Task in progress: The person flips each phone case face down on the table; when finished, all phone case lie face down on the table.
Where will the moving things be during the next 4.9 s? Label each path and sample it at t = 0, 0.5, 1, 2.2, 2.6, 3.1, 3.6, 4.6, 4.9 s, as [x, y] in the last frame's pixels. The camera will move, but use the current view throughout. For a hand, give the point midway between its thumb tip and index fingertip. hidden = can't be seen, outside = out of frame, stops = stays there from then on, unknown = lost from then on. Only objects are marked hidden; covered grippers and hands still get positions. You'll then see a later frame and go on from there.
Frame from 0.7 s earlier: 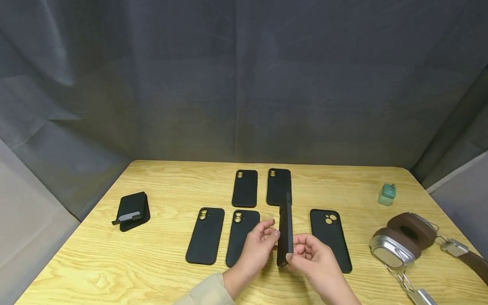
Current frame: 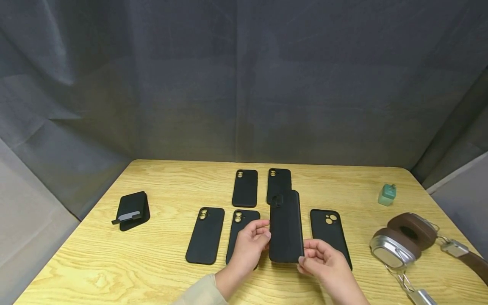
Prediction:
black phone case: [286, 227] [286, 231] [284, 240] stops
left hand: [277, 225] [277, 230] [279, 239] [280, 243] [294, 237] [307, 234] [319, 234] [321, 231] [319, 230]
right hand: [305, 248] [307, 249] [304, 255] [303, 255] [320, 249] [345, 247] [353, 251] [353, 253] [352, 255]

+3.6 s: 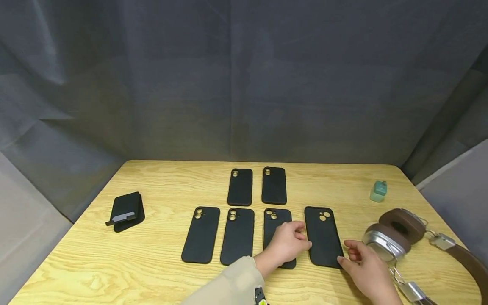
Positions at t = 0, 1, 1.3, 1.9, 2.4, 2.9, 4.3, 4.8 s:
black phone case: [324, 237] [324, 238] [323, 238] [316, 239] [310, 239] [314, 240] [318, 240] [320, 233]
left hand: [313, 231] [315, 228] [314, 227] [313, 223] [313, 222] [321, 223] [325, 224] [316, 228]
right hand: [346, 246] [346, 249] [345, 250] [333, 254] [324, 256] [324, 255] [327, 250] [332, 244]

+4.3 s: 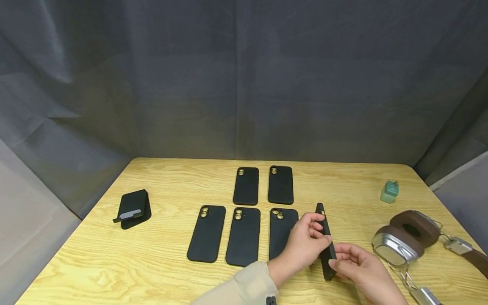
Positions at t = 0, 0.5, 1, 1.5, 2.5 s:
black phone case: [326, 241] [328, 234] [328, 231] [331, 228] [330, 240]
left hand: [333, 225] [324, 229] [324, 233] [319, 228] [324, 239]
right hand: [334, 252] [340, 246] [343, 245] [354, 246] [354, 255]

